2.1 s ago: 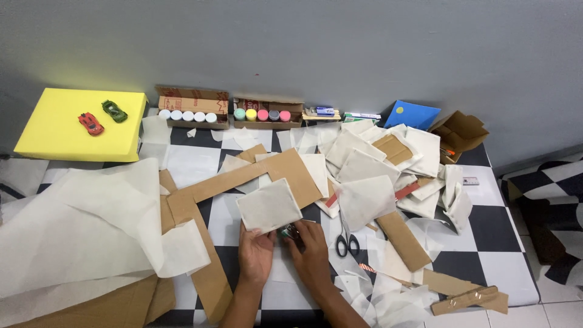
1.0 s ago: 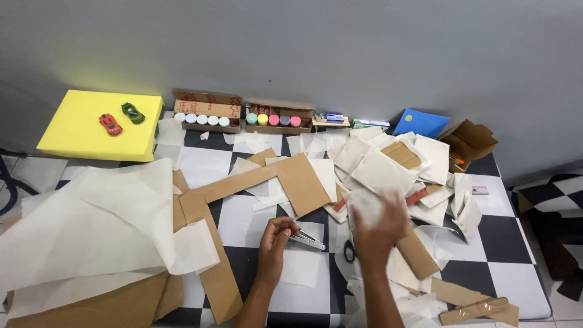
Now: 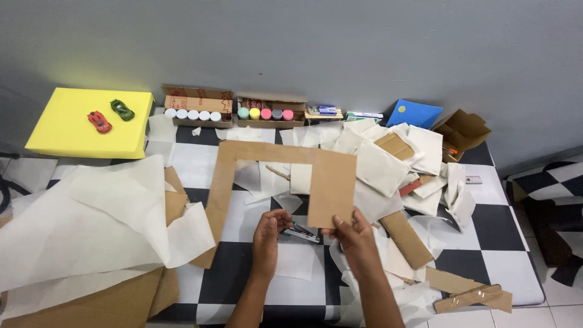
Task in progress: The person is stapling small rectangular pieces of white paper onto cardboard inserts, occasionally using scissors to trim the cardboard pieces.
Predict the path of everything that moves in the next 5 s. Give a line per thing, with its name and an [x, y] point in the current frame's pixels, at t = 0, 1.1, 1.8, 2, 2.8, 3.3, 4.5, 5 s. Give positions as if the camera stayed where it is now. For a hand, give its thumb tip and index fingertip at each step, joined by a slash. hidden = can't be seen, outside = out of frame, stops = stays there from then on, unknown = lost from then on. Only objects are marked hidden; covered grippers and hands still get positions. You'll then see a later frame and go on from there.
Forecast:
L-shaped cardboard offcut: [264, 152] [263, 159] [268, 156] [279, 164] [238, 183] [274, 207] [295, 225] [302, 234]
black-handled scissors: hidden [351, 226] [363, 223] [372, 221] [395, 217] [308, 238] stops
left hand: [273, 221]/[286, 213] [296, 227]/[293, 217] [313, 226]/[305, 217] [314, 226]/[306, 214] [225, 142]/[218, 146] [264, 184]/[262, 188] [289, 199]/[285, 210] [292, 204]/[287, 216]
right hand: [334, 218]/[336, 206] [351, 239]/[352, 231] [334, 235]/[343, 220] [341, 236]/[348, 220] [365, 232]/[371, 201] [295, 262]/[306, 238] [291, 256]/[304, 230] [292, 258]/[303, 235]

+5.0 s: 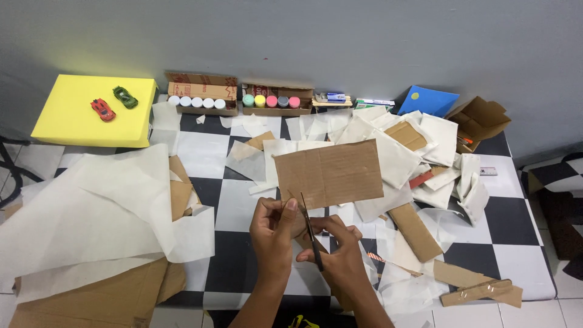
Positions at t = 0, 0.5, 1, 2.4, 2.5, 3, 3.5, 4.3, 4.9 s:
L-shaped cardboard offcut: [302, 232] [298, 229] [297, 203] [304, 228] [304, 231] [300, 227] [299, 224] [298, 222] [303, 221]
left hand: [292, 202]/[288, 213] [291, 204]/[286, 213] [300, 211]/[293, 220] [300, 211]/[294, 220] [301, 211]/[297, 220] [297, 207]/[293, 220] [297, 204]/[292, 215] [292, 196]/[291, 215] [299, 203]/[294, 221]
right hand: [292, 257]/[304, 232] [304, 266]/[306, 240] [311, 265]/[318, 242] [300, 264]/[314, 233] [301, 262]/[314, 234] [292, 254]/[311, 237] [292, 249]/[309, 235] [292, 248]/[311, 238] [293, 242]/[312, 233]

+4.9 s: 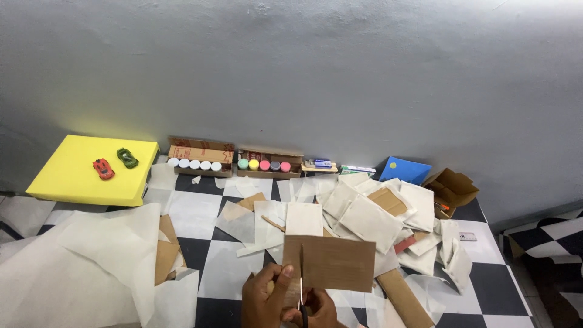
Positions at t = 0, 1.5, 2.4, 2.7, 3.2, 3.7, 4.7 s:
L-shaped cardboard offcut: [292, 287] [282, 269] [284, 275] [282, 270] [237, 268] [247, 295] [223, 292]
black-handled scissors: [302, 292] [293, 287] [293, 290] [294, 291] [321, 291] [337, 293] [352, 302]
brown cardboard rectangle: hidden hidden [313, 260] [316, 277] stops
left hand: [289, 268]/[283, 288] [279, 273]/[271, 297] [278, 278]/[272, 298] [276, 277]/[269, 299] [222, 239]/[224, 244] [249, 229]/[253, 221] [324, 320]/[331, 304]
right hand: [281, 311]/[302, 301] [273, 301]/[297, 311] [275, 306]/[297, 311] [277, 307]/[298, 303] [300, 327]/[309, 303] [320, 310]/[334, 301] [335, 302]/[353, 289]

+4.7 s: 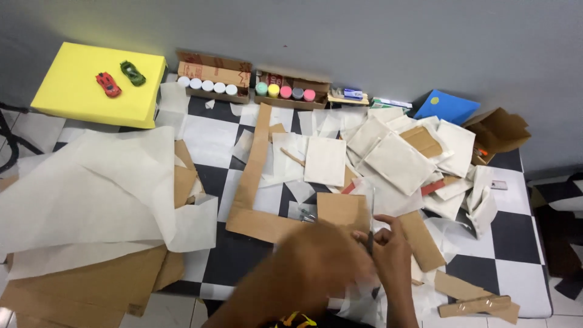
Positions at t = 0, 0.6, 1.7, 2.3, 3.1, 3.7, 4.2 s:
L-shaped cardboard offcut: [244, 214] [241, 206] [232, 205] [226, 184] [225, 178] [253, 168] [256, 151]
black-handled scissors: [371, 232] [366, 230] [383, 237] [375, 236] [373, 231] hidden hidden
brown cardboard rectangle: [342, 210] [342, 210] [342, 210] [342, 210] [342, 210] [347, 216] [375, 219]
left hand: [345, 248]/[353, 234] [294, 241]/[305, 208] [281, 207]/[285, 192] [283, 206]/[291, 201] [280, 208]/[285, 200] [307, 294]/[304, 263] [248, 205]/[276, 192]
right hand: [354, 231]/[373, 221] [358, 241]/[371, 233] [385, 247]/[382, 228] [378, 244]/[378, 229] [379, 242]/[380, 226] [341, 235]/[342, 189] [348, 238]/[375, 187]

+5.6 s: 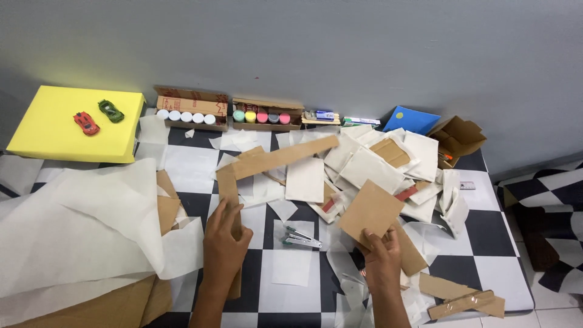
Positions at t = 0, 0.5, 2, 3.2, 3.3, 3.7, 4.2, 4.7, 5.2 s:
L-shaped cardboard offcut: [232, 178] [261, 176] stops
brown cardboard rectangle: [371, 212] [345, 212] [373, 213] [430, 212] [397, 215] [345, 219] [298, 227] [286, 232] [281, 229]
irregular white paper scrap: [181, 249] [173, 243] [224, 199] stops
translucent white paper rectangle: [369, 210] [369, 210] hidden [392, 216] [352, 226] [301, 233] [283, 230] [271, 237] [271, 233]
left hand: [246, 228]/[241, 204] [188, 238]/[150, 216] [197, 204]/[193, 185] [272, 223]/[236, 195] [292, 235]/[279, 195] [303, 230]/[301, 239] [290, 231]/[291, 217] [271, 226]/[274, 212] [267, 218]/[269, 206]
right hand: [368, 231]/[379, 218] [348, 229]/[355, 219] [378, 223]/[383, 226] [431, 226]/[426, 212] [397, 222]/[390, 211] [355, 219]/[349, 210] [312, 227]/[322, 219] [309, 235]/[321, 212] [307, 238]/[311, 222]

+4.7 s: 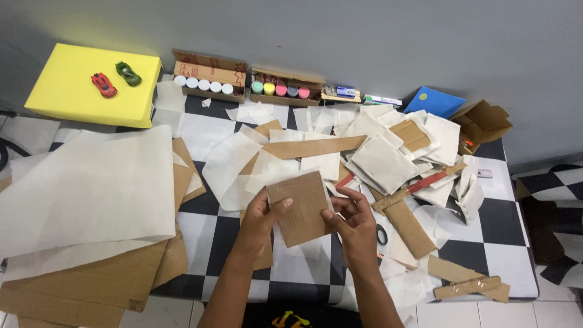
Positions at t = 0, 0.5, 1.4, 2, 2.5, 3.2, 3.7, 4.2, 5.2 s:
brown cardboard rectangle: [302, 208] [296, 204] [294, 202] [304, 210] [307, 202] [310, 200] [308, 201] [308, 205] [289, 200]
translucent white paper rectangle: [300, 205] [298, 203] [294, 202] [304, 207] [306, 202] [310, 200] [308, 201] [308, 205] [312, 218]
left hand: [289, 199]/[291, 187] [286, 191]/[286, 180] [287, 189]/[285, 175] [294, 203]/[296, 184] [293, 208]/[303, 208] [302, 212]/[308, 206] [305, 204]/[305, 207] [307, 203]/[304, 213] [287, 197]/[302, 194]
right hand: [326, 212]/[338, 190] [322, 215]/[326, 200] [322, 215]/[325, 202] [324, 209]/[325, 199] [330, 219]/[326, 222] [328, 209]/[332, 204] [321, 210]/[327, 207] [328, 205]/[329, 208] [323, 195]/[313, 188]

